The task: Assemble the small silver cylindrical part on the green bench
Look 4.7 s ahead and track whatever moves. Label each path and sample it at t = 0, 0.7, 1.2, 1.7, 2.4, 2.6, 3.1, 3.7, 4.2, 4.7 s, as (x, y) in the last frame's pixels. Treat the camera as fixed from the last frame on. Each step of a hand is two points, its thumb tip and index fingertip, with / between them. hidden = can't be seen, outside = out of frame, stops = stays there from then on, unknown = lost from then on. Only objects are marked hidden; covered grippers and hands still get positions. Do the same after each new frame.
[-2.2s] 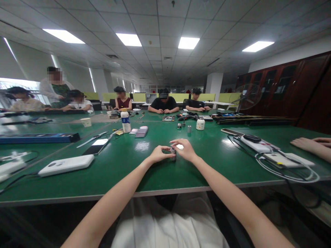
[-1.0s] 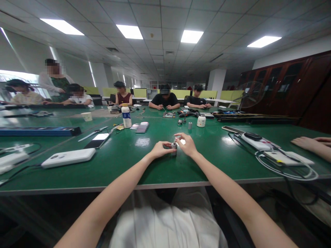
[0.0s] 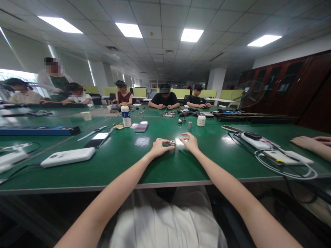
right hand: (180, 139)/(181, 136) (177, 139)/(177, 137) (173, 140)/(172, 139) (176, 136)/(174, 135) (180, 137)/(181, 134) (182, 142)/(182, 140) (181, 140)/(182, 137) (173, 141)/(172, 137) (174, 141)/(171, 138) (186, 137)/(180, 133)

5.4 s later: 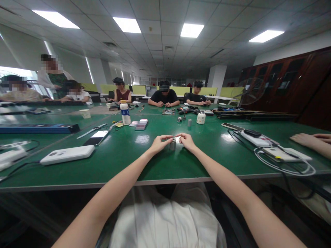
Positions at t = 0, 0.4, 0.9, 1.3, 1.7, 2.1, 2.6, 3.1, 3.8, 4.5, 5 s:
left hand: (173, 140)/(174, 138) (173, 139)/(174, 139) (173, 138)/(173, 138) (164, 140)/(163, 140) (162, 141)/(160, 141) (163, 140)/(161, 140) (171, 137)/(171, 135) (172, 138)/(173, 137) (172, 138)/(173, 138) (160, 140)/(158, 139) (169, 136)/(169, 135)

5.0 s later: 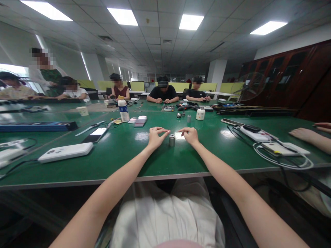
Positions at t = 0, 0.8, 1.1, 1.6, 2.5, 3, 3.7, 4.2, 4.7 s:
left hand: (168, 132)/(168, 131) (175, 143)/(172, 140) (174, 143)/(172, 141) (175, 142)/(172, 139) (174, 142)/(172, 140) (174, 142)/(172, 138) (171, 133)/(171, 133) (160, 137)/(160, 136) (172, 133)/(173, 132)
right hand: (186, 133)/(178, 132) (172, 135)/(174, 124) (173, 133)/(175, 123) (183, 135)/(183, 131) (173, 134)/(171, 129) (176, 130)/(174, 125) (179, 129)/(176, 128) stops

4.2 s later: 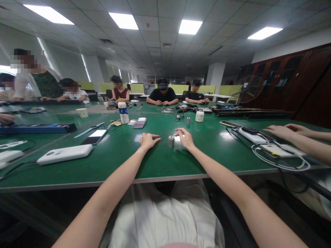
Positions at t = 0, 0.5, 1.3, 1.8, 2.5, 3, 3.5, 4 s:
left hand: (160, 139)/(159, 138) (171, 135)/(172, 134) (157, 132)/(161, 136) (155, 131)/(160, 133) unknown
right hand: (178, 131)/(175, 131) (178, 131)/(175, 131) (171, 137)/(170, 137) (179, 137)/(181, 137) (172, 135)/(169, 134) (172, 135)/(168, 135) (174, 133)/(170, 132) (170, 136)/(169, 137)

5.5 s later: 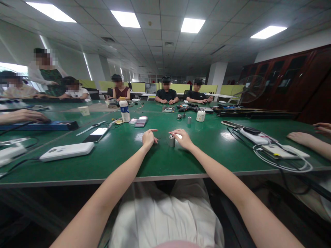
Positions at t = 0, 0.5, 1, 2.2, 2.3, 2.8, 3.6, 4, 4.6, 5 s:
left hand: (152, 133)/(157, 131) (153, 132)/(158, 132) (155, 135)/(154, 124) (161, 137)/(163, 129) (161, 137)/(163, 129) (161, 137)/(164, 129) (162, 138)/(159, 126) (159, 132)/(156, 118) (156, 130)/(150, 117) (155, 129)/(151, 118)
right hand: (172, 134)/(169, 133) (171, 135)/(170, 135) (180, 133)/(180, 133) (172, 134)/(171, 134) (172, 134)/(171, 135) (172, 133)/(169, 134) (180, 138)/(181, 138) (179, 137)/(181, 138) (172, 134)/(170, 135) (172, 134)/(171, 134)

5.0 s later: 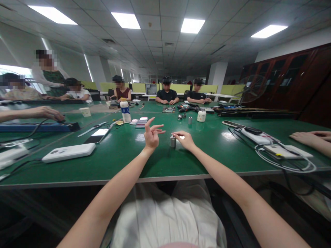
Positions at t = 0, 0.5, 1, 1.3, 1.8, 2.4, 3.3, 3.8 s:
left hand: (156, 129)/(152, 118) (155, 129)/(154, 123) (155, 129)/(155, 124) (156, 129)/(156, 125) stops
right hand: (173, 135)/(172, 135) (174, 135)/(170, 135) (177, 132)/(176, 132) (180, 140)/(181, 139) (176, 132)/(173, 131) (172, 135)/(169, 134) (180, 138)/(180, 135) (178, 134)/(177, 130)

